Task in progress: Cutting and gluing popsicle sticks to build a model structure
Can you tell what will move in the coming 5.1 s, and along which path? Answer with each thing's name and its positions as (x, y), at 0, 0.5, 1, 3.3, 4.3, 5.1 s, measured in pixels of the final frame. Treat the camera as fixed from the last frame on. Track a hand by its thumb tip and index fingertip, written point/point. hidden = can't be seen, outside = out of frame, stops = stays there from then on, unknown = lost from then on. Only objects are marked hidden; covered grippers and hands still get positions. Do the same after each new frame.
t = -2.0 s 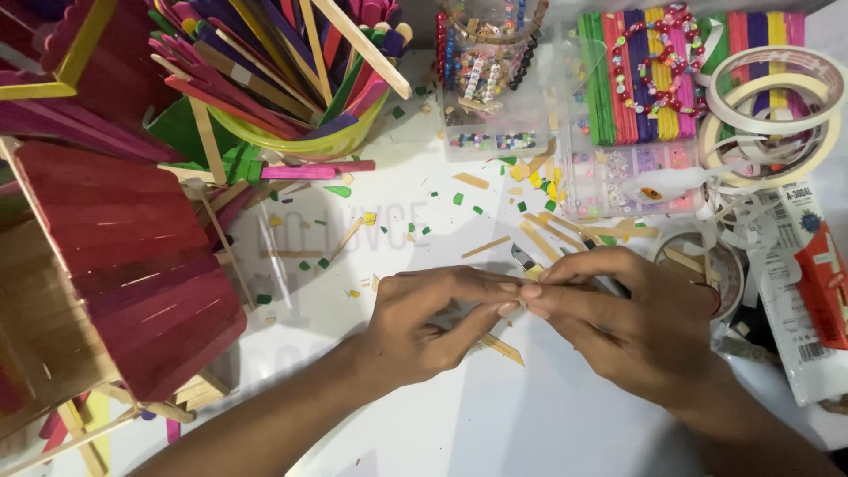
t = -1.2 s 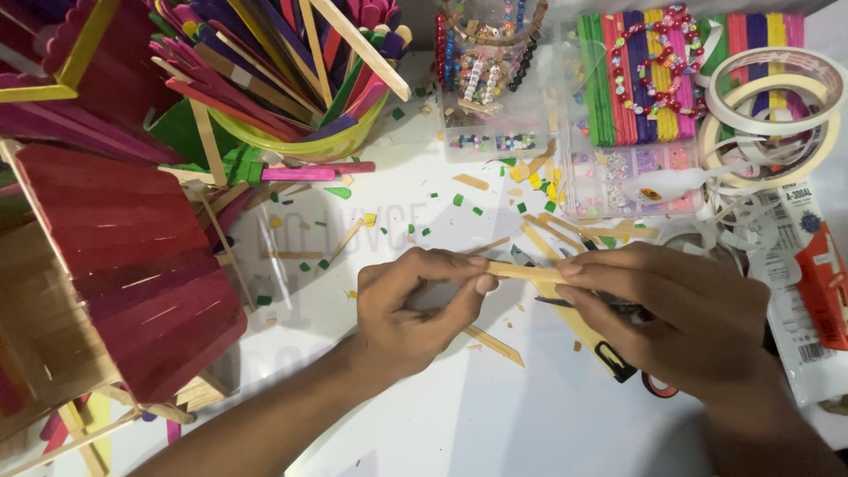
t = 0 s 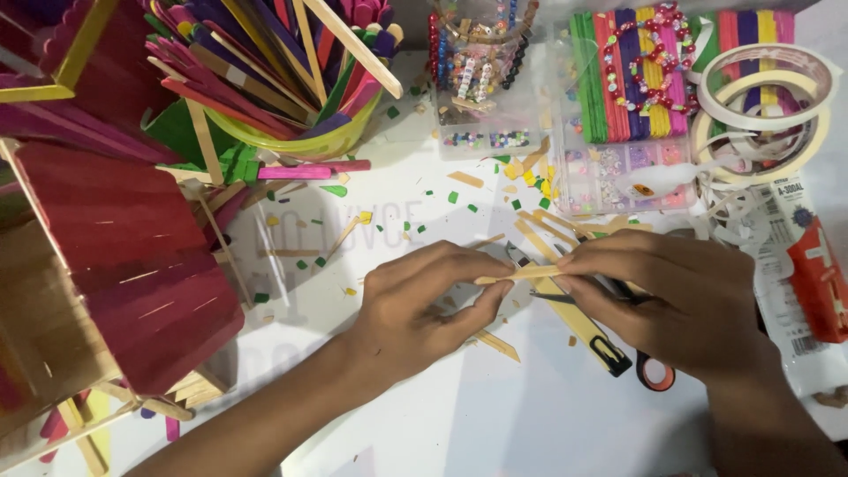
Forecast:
plain wooden stick piece with slanted end: (533, 273) (515, 302) (510, 323) (504, 325) (495, 311) (498, 308)
thin notched wooden stick template: (501, 278) (485, 303) (505, 320) (497, 321) hidden (491, 306)
black pencil with tan band: hidden (593, 252) (593, 252) (767, 366) (546, 320) (559, 319)
left hand: (504, 286)/(505, 270) (484, 315)/(480, 300) (480, 306)/(467, 308) (441, 308)/(437, 328) (450, 304)/(440, 321) (445, 298)/(441, 317)
right hand: (562, 269)/(569, 267) (536, 296)/(541, 303) (531, 312)/(533, 332) (782, 414)/(752, 359) (530, 323)/(507, 309) (542, 331)/(531, 281)

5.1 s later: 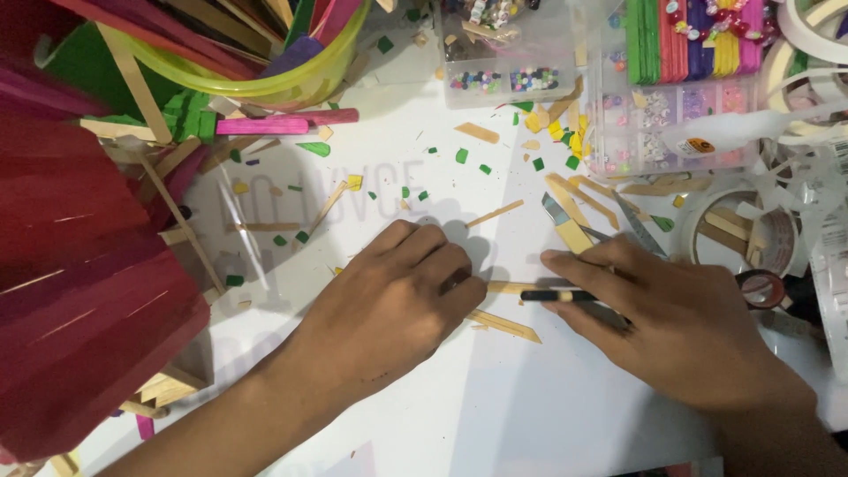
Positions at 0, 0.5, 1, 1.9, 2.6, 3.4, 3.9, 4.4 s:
plain wooden stick piece with slanted end: (514, 288) (510, 284) (506, 283) (509, 283) (510, 286) (514, 287) (503, 287) (495, 287)
thin notched wooden stick template: (506, 285) (502, 282) (501, 280) (504, 280) (505, 283) (506, 284) (498, 285) (489, 284)
black pencil with tan band: (586, 298) (577, 297) (579, 300) (577, 303) (575, 303) (684, 350) (608, 355) (592, 359)
left hand: (451, 275)/(446, 297) (446, 279)/(449, 296) (461, 281)/(457, 280) (456, 280)/(467, 281) (458, 282)/(477, 281) (462, 282)/(464, 285) (457, 282)/(468, 287) (462, 277)/(458, 287)
right hand: (561, 308)/(551, 252) (561, 293)/(537, 273) (559, 295)/(537, 277) (557, 296)/(538, 282) (554, 294)/(536, 281) (703, 368)/(660, 314) (520, 331)/(523, 327) (506, 323)/(520, 326)

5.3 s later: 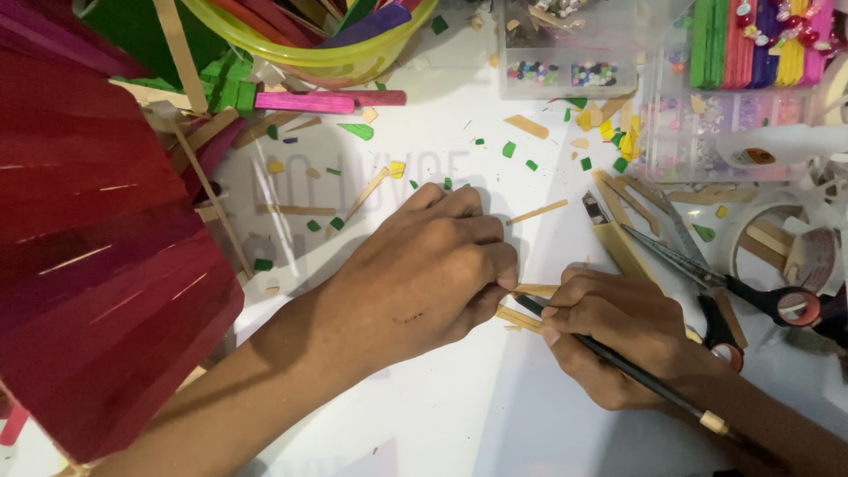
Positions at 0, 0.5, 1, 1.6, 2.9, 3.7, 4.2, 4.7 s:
plain wooden stick piece with slanted end: (537, 290) (536, 291) (537, 291) (540, 290) (549, 292) (559, 294) stops
thin notched wooden stick template: (531, 288) (530, 288) (533, 288) (535, 287) (542, 289) (555, 294) stops
black pencil with tan band: (633, 371) (632, 372) (648, 367) (658, 366) (764, 305) (642, 358) (733, 370) (665, 383)
left hand: (505, 280)/(493, 293) (505, 280)/(494, 292) (499, 283)/(495, 290) (493, 281)/(492, 291) (494, 278)/(492, 291) (499, 296)/(535, 293) (492, 293)/(538, 293) (493, 297)/(549, 293)
right hand: (548, 327)/(558, 329) (546, 327)/(555, 329) (548, 321)/(564, 329) (560, 303)/(583, 323) (673, 293)/(677, 288) (583, 302)/(580, 297) (648, 339)/(619, 331) (567, 338)/(564, 331)

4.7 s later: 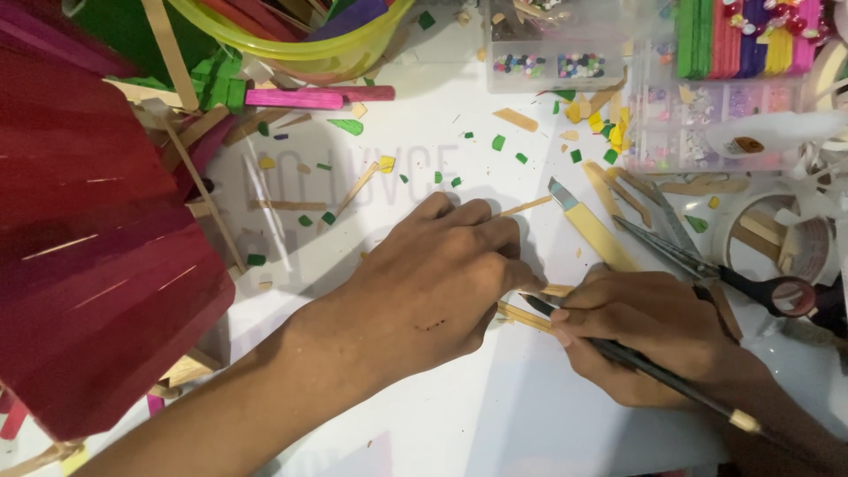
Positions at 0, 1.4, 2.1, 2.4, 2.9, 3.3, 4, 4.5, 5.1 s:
black pencil with tan band: (655, 371) (629, 362) (649, 368) (670, 368) (691, 358) (695, 353) (709, 348) (707, 361) (700, 366)
left hand: (484, 290)/(541, 285) (482, 287)/(539, 293) (474, 290)/(528, 287) (472, 291)/(528, 290) (471, 297)/(531, 283) (475, 289)/(532, 281) (489, 291)/(531, 290) (514, 293)/(531, 293) (532, 282)/(533, 301)
right hand: (558, 329)/(555, 321) (538, 321)/(540, 317) (557, 322)/(563, 318) (572, 320)/(581, 325) (593, 316)/(593, 315) (598, 317)/(605, 312) (620, 323)/(611, 313) (595, 320)/(611, 329) (584, 318)/(603, 328)

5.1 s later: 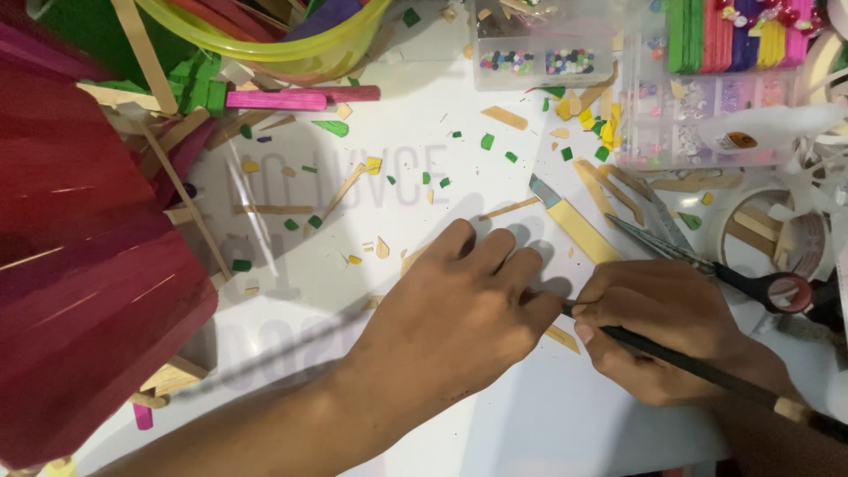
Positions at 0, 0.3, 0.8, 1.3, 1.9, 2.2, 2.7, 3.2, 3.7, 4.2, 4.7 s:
plain wooden stick piece with slanted end: hidden hidden hidden hidden hidden hidden (543, 297) (529, 289) (535, 297) (575, 277) (585, 268)
thin notched wooden stick template: hidden hidden hidden hidden hidden hidden (537, 292) (503, 278) hidden hidden hidden
black pencil with tan band: (692, 367) (689, 377) (667, 381) (613, 422) (636, 396) (624, 406) (669, 307) (616, 327) (616, 327) (616, 327) (656, 319)
left hand: (522, 283)/(523, 302) (517, 284)/(524, 302) (523, 290)/(529, 302) (520, 293)/(523, 310) (517, 287)/(521, 307) (522, 290)/(525, 304) (496, 282)/(488, 287) (449, 269)/(459, 266) (493, 271)/(488, 252) (519, 294)/(531, 297) (533, 294)/(581, 273)
right hand: (575, 319)/(594, 329) (581, 323)/(587, 332) (582, 326)/(585, 333) (570, 344)/(604, 382) (576, 321)/(601, 346) (565, 328)/(605, 366) (664, 260)/(613, 225) (551, 315)/(555, 271) (565, 291)/(570, 295) (629, 275)/(615, 259) (682, 264)/(647, 248)

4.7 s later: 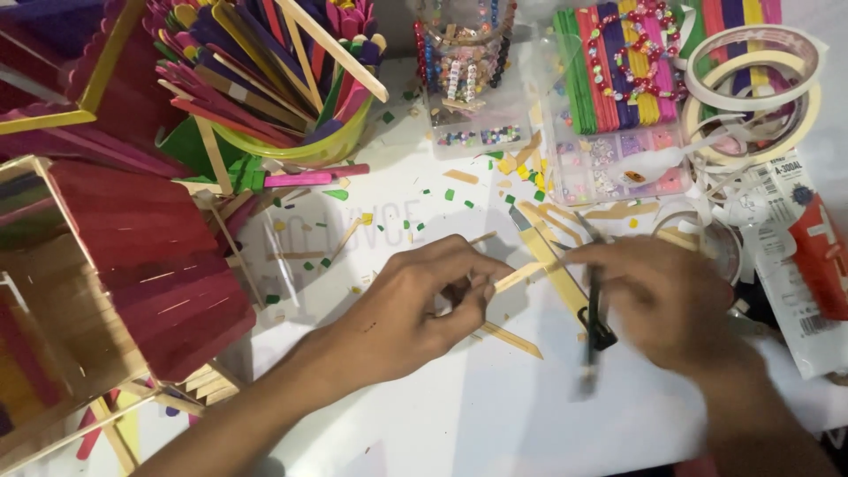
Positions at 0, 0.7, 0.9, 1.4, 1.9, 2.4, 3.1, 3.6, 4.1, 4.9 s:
plain wooden stick piece with slanted end: (517, 276) (507, 281) (496, 276) (504, 273) stops
black pencil with tan band: (592, 318) (638, 355) (623, 306) (616, 294) (623, 311) (619, 316) (613, 318) (612, 317) (620, 320) (619, 318)
left hand: (480, 297)/(511, 278) (498, 307)/(510, 263) (492, 299)/(501, 255) (493, 300)/(497, 252) (493, 300)/(498, 256) stops
right hand: (603, 272)/(575, 262) (571, 320)/(561, 313) (536, 299)/(525, 284) (538, 291)/(533, 277) (536, 298)/(527, 281) (528, 303)/(523, 285) (521, 299)/(519, 286) (521, 298)/(519, 282) (532, 298)/(529, 284) (534, 297)/(528, 277)

